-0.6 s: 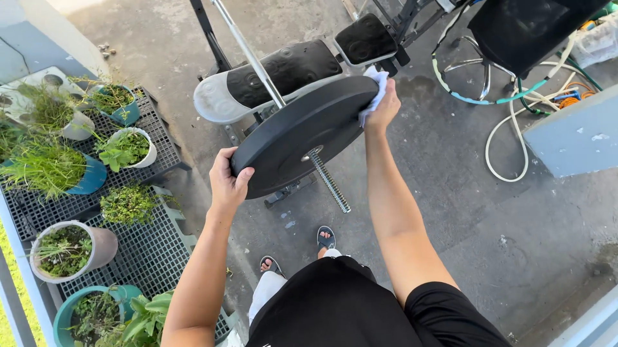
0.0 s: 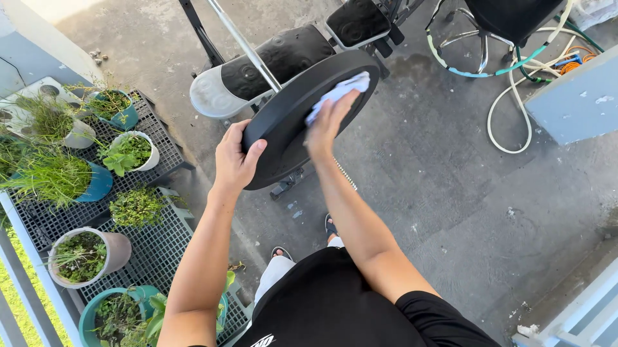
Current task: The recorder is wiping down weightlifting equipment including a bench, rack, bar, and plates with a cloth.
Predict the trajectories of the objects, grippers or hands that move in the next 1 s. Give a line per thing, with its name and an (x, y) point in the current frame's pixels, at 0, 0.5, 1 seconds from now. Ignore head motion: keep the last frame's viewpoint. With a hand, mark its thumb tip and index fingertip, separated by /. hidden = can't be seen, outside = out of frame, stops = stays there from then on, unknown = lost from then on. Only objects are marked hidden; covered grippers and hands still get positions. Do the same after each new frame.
white cleaning cloth: (338, 93) (348, 90) (371, 96)
left hand: (264, 137)/(252, 121) (256, 147)/(248, 129) (252, 149)/(245, 130)
right hand: (329, 100)/(355, 87) (326, 104)/(352, 91) (371, 98)/(379, 89)

